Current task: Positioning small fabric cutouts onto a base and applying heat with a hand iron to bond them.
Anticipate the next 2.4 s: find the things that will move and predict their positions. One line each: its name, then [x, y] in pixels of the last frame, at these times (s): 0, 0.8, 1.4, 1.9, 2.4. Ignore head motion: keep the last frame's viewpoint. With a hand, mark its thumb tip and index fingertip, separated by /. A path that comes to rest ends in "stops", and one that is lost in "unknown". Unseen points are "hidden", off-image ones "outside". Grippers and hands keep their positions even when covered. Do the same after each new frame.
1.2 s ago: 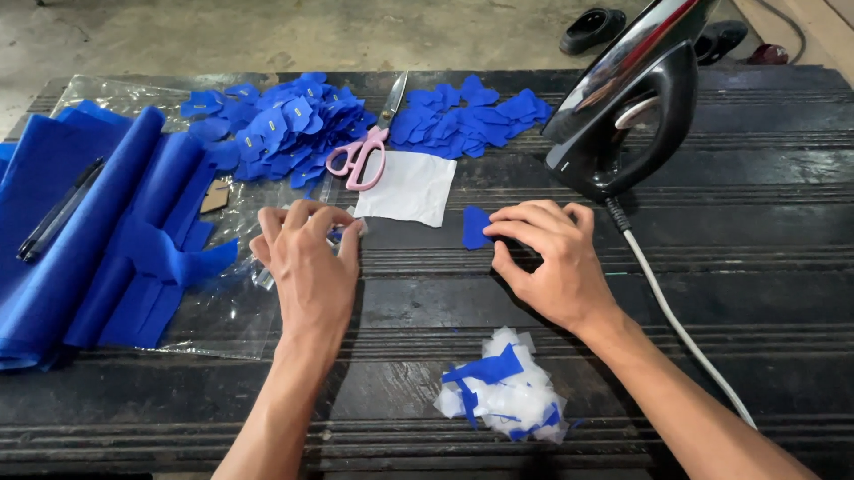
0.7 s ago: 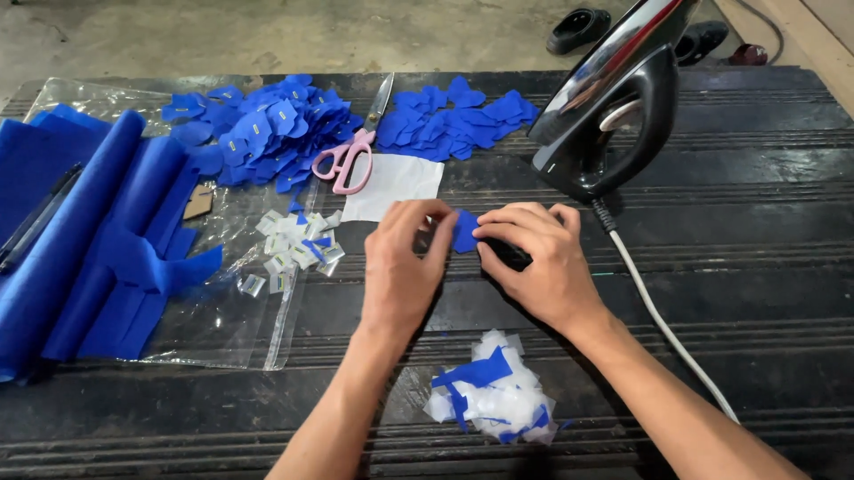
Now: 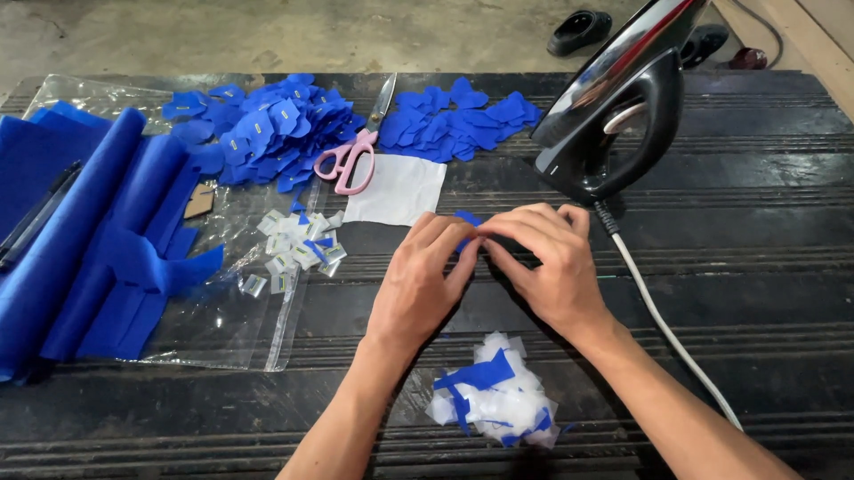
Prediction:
right hand: [484, 236]/[481, 230] [488, 231]/[495, 240] [482, 237]/[486, 231] [480, 247]/[478, 242] [470, 252]/[477, 252]

